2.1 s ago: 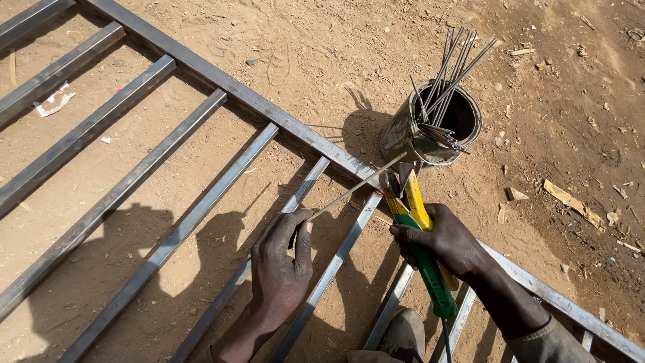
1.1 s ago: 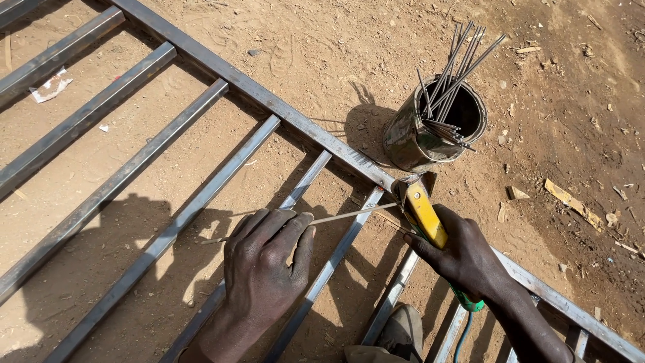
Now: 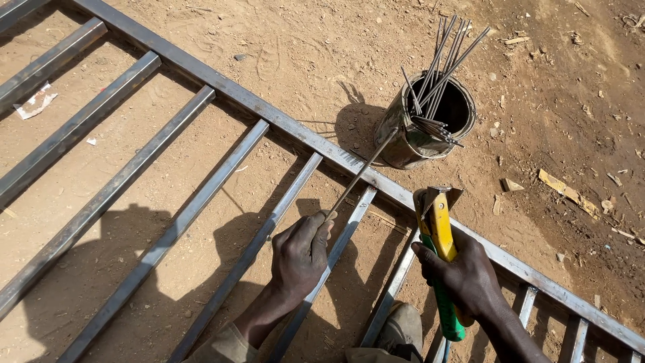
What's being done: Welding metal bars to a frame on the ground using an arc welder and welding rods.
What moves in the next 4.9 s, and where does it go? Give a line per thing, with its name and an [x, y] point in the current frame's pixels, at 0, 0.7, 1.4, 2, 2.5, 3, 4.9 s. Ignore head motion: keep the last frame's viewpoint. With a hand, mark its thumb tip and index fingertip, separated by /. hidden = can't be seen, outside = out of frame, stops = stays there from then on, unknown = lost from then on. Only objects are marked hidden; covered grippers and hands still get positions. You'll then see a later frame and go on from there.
yellow and green electrode holder: [441, 254] [456, 259] [444, 257] [440, 241] [442, 241] [449, 272] hidden
thin grey welding rod: [351, 187] [338, 182] [322, 185] [330, 212] [314, 217] [311, 209] hidden
left hand: [325, 232]/[326, 230] [337, 223]/[337, 243] [320, 227]/[313, 214] [300, 221]/[320, 202] [295, 228]/[319, 205] [288, 207]/[313, 197] [247, 184]/[266, 180]
right hand: [416, 246]/[429, 254] [426, 252]/[438, 264] [417, 252]/[429, 265] [410, 233]/[421, 241] [412, 244]/[435, 246] [437, 273]/[444, 235] unknown

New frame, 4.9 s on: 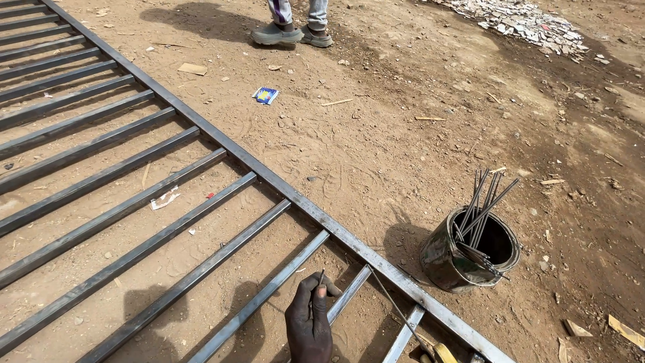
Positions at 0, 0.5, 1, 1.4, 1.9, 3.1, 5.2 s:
thin grey welding rod: hidden hidden [388, 318] [382, 315] [378, 317] [386, 323] [374, 332]
left hand: [320, 288]/[333, 287] [325, 295]/[337, 300] [322, 298]/[333, 303] stops

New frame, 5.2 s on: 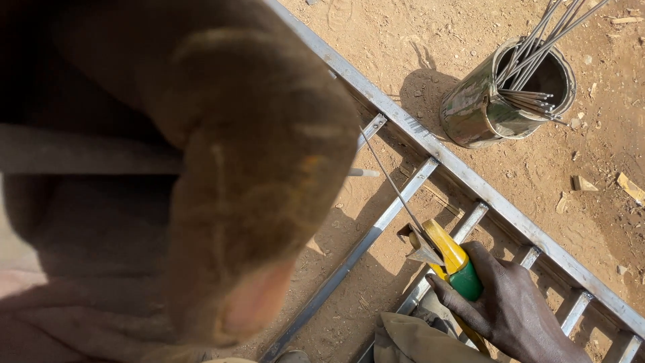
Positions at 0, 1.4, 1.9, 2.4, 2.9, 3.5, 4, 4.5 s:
yellow and green electrode holder: [456, 266] [470, 271] [475, 265] [475, 265] [459, 255] [459, 255] [445, 250] [443, 254]
thin grey welding rod: [390, 179] [401, 177] [407, 170] [419, 172] [412, 172] [408, 167] [402, 164] [400, 169]
right hand: [433, 284]/[464, 276] [447, 287]/[460, 265] [454, 288]/[478, 263] [453, 282]/[487, 270] [440, 269]/[467, 244] [438, 269]/[474, 259] [429, 270]/[459, 246] [424, 270]/[459, 255]

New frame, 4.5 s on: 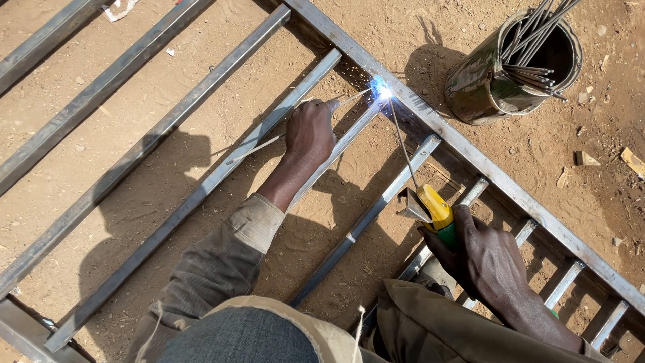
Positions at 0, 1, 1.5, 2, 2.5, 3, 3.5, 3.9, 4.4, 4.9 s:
yellow and green electrode holder: [441, 223] [438, 223] [441, 224] [441, 224] [442, 227] [443, 226] [443, 223] [446, 223] [466, 229] [462, 231]
thin grey welding rod: [403, 144] [398, 142] [404, 145] [406, 144] [407, 146] [407, 144] [404, 145] [408, 148] [420, 146] [415, 149]
left hand: [321, 126]/[336, 101] [321, 124]/[333, 113] [324, 127]/[338, 107] [326, 126]/[340, 107] [327, 127]/[342, 107] [327, 126]/[341, 113] [330, 123]/[339, 111] [333, 122]/[343, 106] [335, 122]/[351, 108] [336, 119]/[354, 106]
right hand: [424, 237]/[457, 223] [424, 237]/[449, 219] [425, 238]/[455, 221] [426, 239]/[456, 221] [426, 241]/[457, 220] [427, 239]/[457, 222] [425, 238]/[454, 216] [429, 238]/[455, 214] [445, 242]/[474, 233] [442, 242]/[471, 234]

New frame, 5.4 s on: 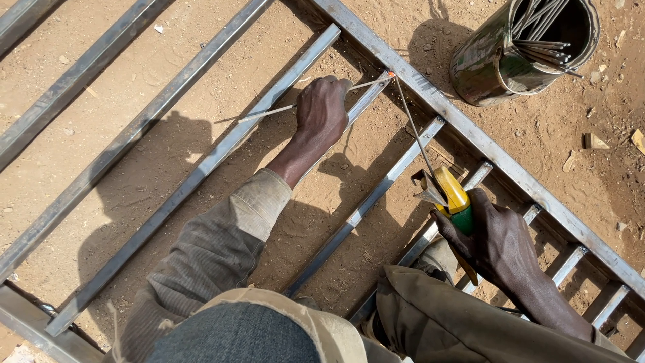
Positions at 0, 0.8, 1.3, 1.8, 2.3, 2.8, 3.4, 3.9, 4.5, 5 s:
thin grey welding rod: [303, 103] [301, 102] [303, 102] [309, 109] [326, 128] [360, 152] [361, 151] [362, 151] [359, 150] [356, 144]
left hand: [330, 100]/[347, 88] [328, 98]/[340, 96] [326, 98]/[341, 94] [332, 104]/[346, 96] [344, 120]/[345, 118] [362, 146]/[362, 132] [365, 147]/[364, 132] [366, 149]/[363, 134] [364, 147]/[363, 134] [359, 143]/[359, 130]
right hand: [438, 219]/[469, 212] [442, 216]/[470, 210] [441, 217]/[471, 212] [450, 218]/[467, 199] [440, 214]/[466, 214] [434, 214]/[467, 218] [431, 219]/[464, 218] [439, 221]/[474, 207] [445, 214]/[476, 220] [444, 208]/[473, 214]

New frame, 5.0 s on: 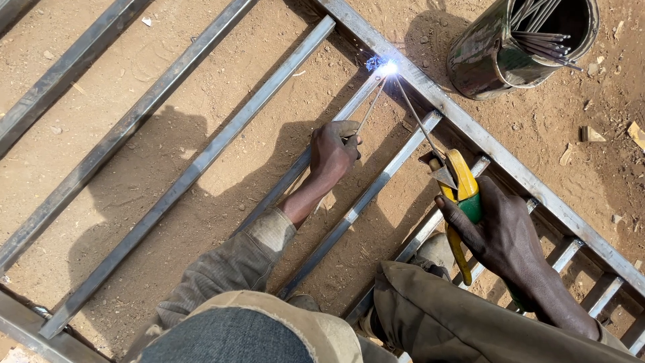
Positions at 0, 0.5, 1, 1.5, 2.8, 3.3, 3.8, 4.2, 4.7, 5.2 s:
yellow and green electrode holder: [468, 201] [468, 199] [470, 196] [471, 196] [478, 197] [479, 196] [479, 193] [476, 193] [471, 190] [461, 187]
thin grey welding rod: [353, 140] [348, 134] [348, 133] [350, 132] [354, 128] [355, 128] [354, 127] [353, 128] [344, 124] [338, 118]
left hand: [356, 139]/[356, 125] [351, 135]/[351, 121] [348, 132]/[351, 118] [351, 129]/[356, 125] [354, 130]/[354, 118] [355, 130]/[354, 116] [355, 129]/[355, 117] [356, 129]/[354, 116] [347, 124]/[346, 113] [341, 118]/[343, 107]
right hand: [443, 205]/[472, 211] [444, 204]/[472, 212] [446, 201]/[472, 208] [448, 201]/[470, 206] [452, 198]/[475, 210] [453, 196]/[475, 209] [454, 194]/[479, 208] [451, 195]/[476, 207] [446, 194]/[471, 204] [436, 193]/[464, 200]

